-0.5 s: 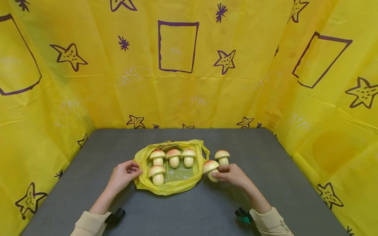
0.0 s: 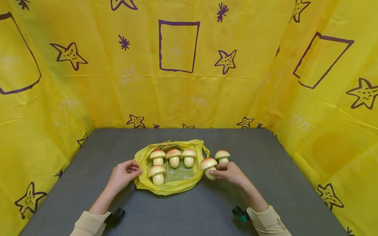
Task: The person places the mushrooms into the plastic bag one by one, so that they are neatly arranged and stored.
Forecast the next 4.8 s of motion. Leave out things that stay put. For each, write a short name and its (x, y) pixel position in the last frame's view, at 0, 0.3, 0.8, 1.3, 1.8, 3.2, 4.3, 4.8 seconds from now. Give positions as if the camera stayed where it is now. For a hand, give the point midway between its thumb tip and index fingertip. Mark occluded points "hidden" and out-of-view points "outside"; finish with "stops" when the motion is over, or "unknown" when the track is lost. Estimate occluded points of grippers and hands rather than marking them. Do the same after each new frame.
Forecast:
toy mushroom with reddish cap: (209, 167) (207, 166) (202, 164) (197, 163) (191, 162) (178, 164) (175, 169) (175, 172)
right hand: (209, 172) (207, 171) (202, 169) (197, 167) (191, 166) (176, 169) (174, 175) (174, 178)

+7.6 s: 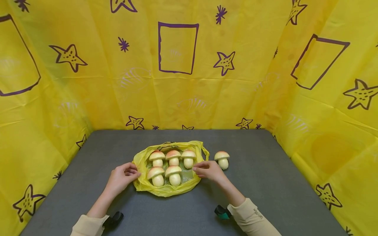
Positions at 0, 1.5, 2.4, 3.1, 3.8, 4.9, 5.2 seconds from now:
right hand: (191, 170) (217, 160) (228, 161) (226, 163) stops

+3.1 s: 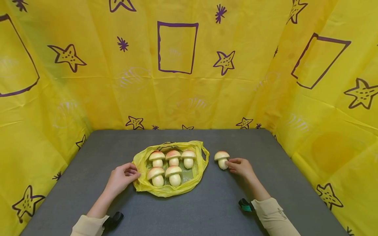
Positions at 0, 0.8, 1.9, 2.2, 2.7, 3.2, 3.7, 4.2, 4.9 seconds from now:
toy mushroom with pale cap: (222, 159) (222, 159) (223, 160) (222, 160) (224, 159) (224, 159) (221, 158) (216, 158) (209, 158)
right hand: (226, 163) (223, 163) (223, 164) (223, 163) (224, 163) (224, 163) (220, 163) (215, 162) (208, 163)

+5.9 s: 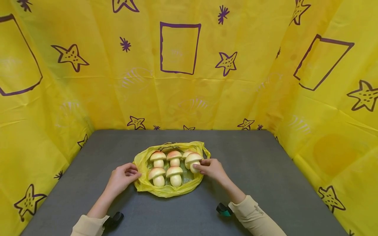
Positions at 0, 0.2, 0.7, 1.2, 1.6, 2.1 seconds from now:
toy mushroom with pale cap: (194, 162) (192, 164) (191, 167) (191, 170) (191, 171) (190, 174)
right hand: (193, 168) (192, 169) (191, 173) (191, 175) (190, 177) (190, 179)

